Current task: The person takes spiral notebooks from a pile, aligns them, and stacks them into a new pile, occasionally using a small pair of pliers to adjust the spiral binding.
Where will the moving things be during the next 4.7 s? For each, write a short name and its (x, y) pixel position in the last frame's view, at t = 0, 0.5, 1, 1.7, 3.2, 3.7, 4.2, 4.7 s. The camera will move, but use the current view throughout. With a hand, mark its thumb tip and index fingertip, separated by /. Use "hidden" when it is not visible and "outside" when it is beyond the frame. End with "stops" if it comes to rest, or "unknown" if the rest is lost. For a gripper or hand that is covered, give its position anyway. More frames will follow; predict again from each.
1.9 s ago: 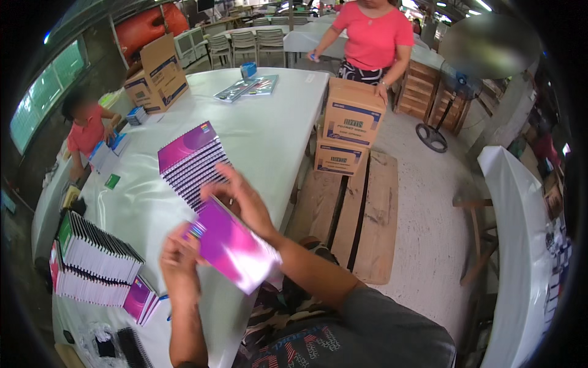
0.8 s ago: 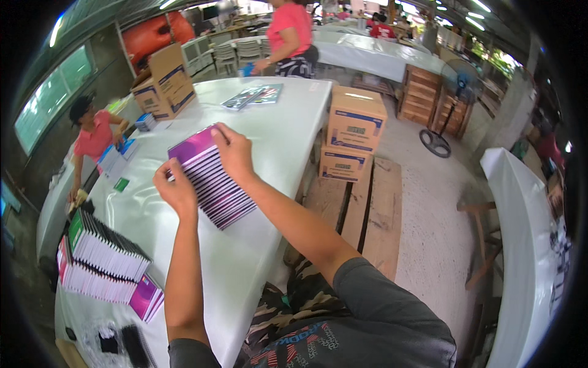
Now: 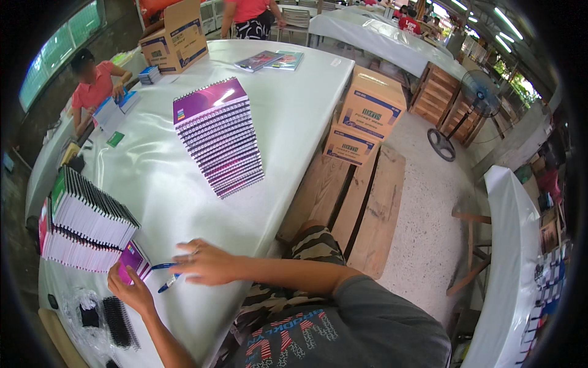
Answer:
purple spiral notebook: (131, 262) (129, 259) (127, 264) (198, 262) (203, 258) (202, 258) (205, 258) (201, 250)
blue-handled pliers: (169, 274) (171, 199) (182, 184) stops
left hand: (125, 267)/(117, 263) (133, 270)/(118, 264) (149, 269)/(136, 259) (179, 275)/(166, 257) (126, 305)/(116, 306) (126, 303)/(120, 312) (118, 306)/(114, 315) (170, 269)/(173, 268)
right hand: (188, 279)/(172, 269) (186, 215)/(175, 204) (185, 230)/(177, 216) (219, 258)/(207, 247) (211, 263)/(194, 255) (209, 262)/(194, 253) (211, 262)/(196, 254) (213, 250)/(204, 242)

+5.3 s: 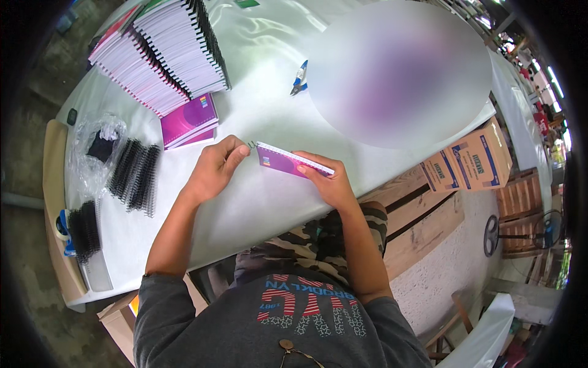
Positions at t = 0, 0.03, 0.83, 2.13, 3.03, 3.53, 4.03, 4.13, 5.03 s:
purple spiral notebook: (292, 161) (292, 161) (283, 167) (287, 207) (285, 197) (289, 185) (306, 202) (319, 186) (301, 189)
black spiral binding coil: (248, 146) (248, 146) (248, 153) (269, 176) (268, 167) (250, 156) (303, 195) (289, 155) (297, 155)
left hand: (246, 148)/(240, 155) (246, 148)/(240, 156) (246, 158)/(247, 146) (294, 163)/(166, 128) (289, 196)/(229, 120) (302, 181)/(287, 154) (308, 213)/(268, 131) (303, 254)/(313, 195) (288, 159)/(295, 159)
right hand: (300, 167)/(294, 153) (300, 167)/(293, 153) (291, 174)/(284, 159) (298, 208)/(288, 192) (292, 201)/(285, 184) (289, 197)/(285, 172) (297, 202)/(297, 175) (306, 194)/(311, 164) (300, 168)/(301, 165)

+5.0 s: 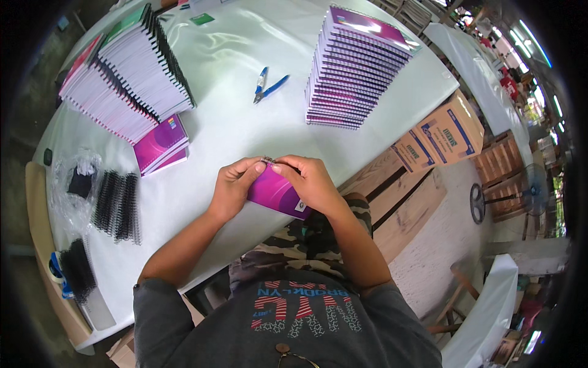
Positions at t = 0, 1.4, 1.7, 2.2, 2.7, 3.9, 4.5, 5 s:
purple spiral notebook: (278, 192) (300, 198) (302, 200) stops
blue-handled pliers: (266, 86) (263, 84) (247, 154) (256, 192) (260, 198) (261, 200) (260, 200) (258, 189)
black spiral binding coil: (269, 160) (287, 194) (290, 200) (292, 194) (295, 198) stops
left hand: (261, 165)/(268, 164) (249, 97)/(256, 87) (246, 166)/(241, 153) (244, 171)/(269, 181) (256, 178)/(278, 197) (259, 180)/(276, 203) (257, 178)/(277, 202) (258, 197)/(246, 187)
right hand: (274, 172)/(275, 169) (265, 156)/(280, 165) (267, 160)/(282, 169) (273, 148)/(281, 166) (271, 153)/(285, 170) (266, 159)/(281, 169) stops

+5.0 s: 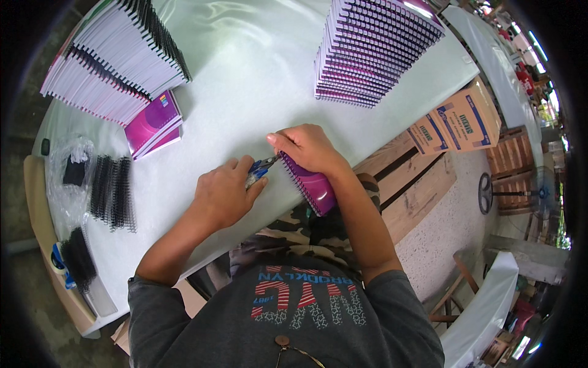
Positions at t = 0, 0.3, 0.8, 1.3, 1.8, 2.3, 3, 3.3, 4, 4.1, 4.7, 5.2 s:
purple spiral notebook: (312, 184) (313, 184) (317, 181) (338, 150) (449, 32) outside stops
purple spiral notebook: (153, 122) (153, 122) (153, 122) (153, 122) (153, 122) (153, 122) (162, 111) (148, 121) (240, 165) (244, 164) (251, 166) (253, 163)
blue-handled pliers: (259, 170) (235, 161) (235, 161) (235, 161) (235, 161) (235, 161) (235, 161) (217, 164) (266, 107) stops
black spiral binding coil: (299, 183) (300, 181) (310, 182) (332, 147) (425, 36) (387, 6) hidden hidden hidden hidden hidden hidden
left hand: (259, 180)/(246, 168) (256, 158)/(250, 124) (114, 109)/(94, 101) (241, 173)/(216, 106) outside outside (157, 125)/(152, 111) (148, 139)/(146, 128) (214, 170)/(214, 149) (220, 169)/(220, 153) (126, 187)/(117, 187) (119, 177)/(110, 180)
right hand: (269, 137)/(282, 150) (271, 134)/(281, 152) (282, 144)/(286, 150) (372, 90)/(366, 112) (471, 79)/(479, 60) (436, 31)/(435, 15) (408, 140)/(421, 122) (229, 205)/(217, 180) (258, 173)/(248, 160) (261, 164)/(252, 148) (265, 168)/(253, 159) (265, 168)/(253, 155)

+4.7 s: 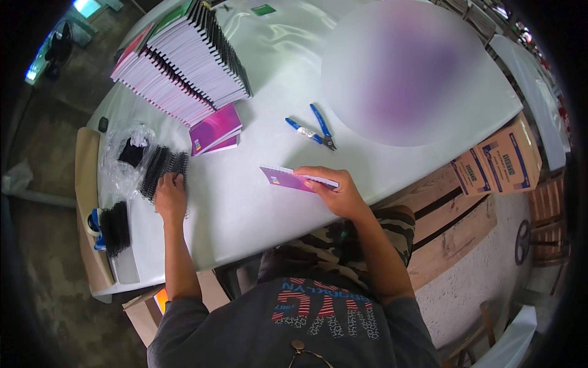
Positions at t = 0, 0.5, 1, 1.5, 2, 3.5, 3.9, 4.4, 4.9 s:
purple spiral notebook: (296, 179) (298, 177) (299, 176) (301, 175) (297, 176) (293, 179) (289, 180) (294, 182) (295, 205)
black spiral binding coil: hidden hidden (157, 161) (245, 170) (234, 187) (257, 164) (257, 169) (259, 170) (251, 170)
left hand: (179, 178)/(171, 176) (174, 168)/(165, 168) (165, 164)/(158, 169) (242, 167)/(243, 179) (249, 153)/(246, 181) (253, 173)/(259, 154) (251, 175)/(255, 160) (252, 182)/(258, 161) (276, 178)/(223, 136)
right hand: (307, 183)/(298, 173) (308, 183)/(299, 170) (309, 181)/(300, 167) (311, 182)/(302, 164) (307, 183)/(301, 168) (304, 186)/(295, 169) (303, 188)/(289, 170) (302, 188)/(289, 171) (311, 214)/(296, 188)

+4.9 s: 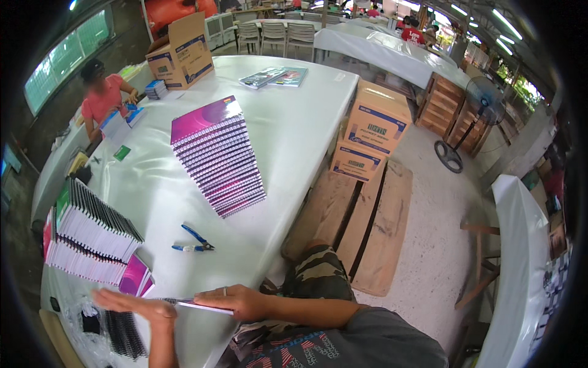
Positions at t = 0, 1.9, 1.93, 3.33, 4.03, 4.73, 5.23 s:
purple spiral notebook: (204, 307) (208, 264) (212, 267) (216, 274) (225, 274) stops
black spiral binding coil: (167, 301) (194, 227) (204, 231) (214, 261) (217, 257) (211, 259) (211, 257)
left hand: (186, 297)/(135, 287) (211, 312)/(193, 280) (206, 304)/(198, 282) (201, 268)/(200, 263) (208, 267)/(210, 257) (205, 266)/(204, 259) (200, 266)/(202, 254)
right hand: (224, 305)/(196, 297) (203, 316)/(191, 273) (204, 317)/(192, 273) (207, 268)/(212, 258) (208, 260)/(218, 260) (208, 265)/(216, 258) (204, 265)/(210, 258)

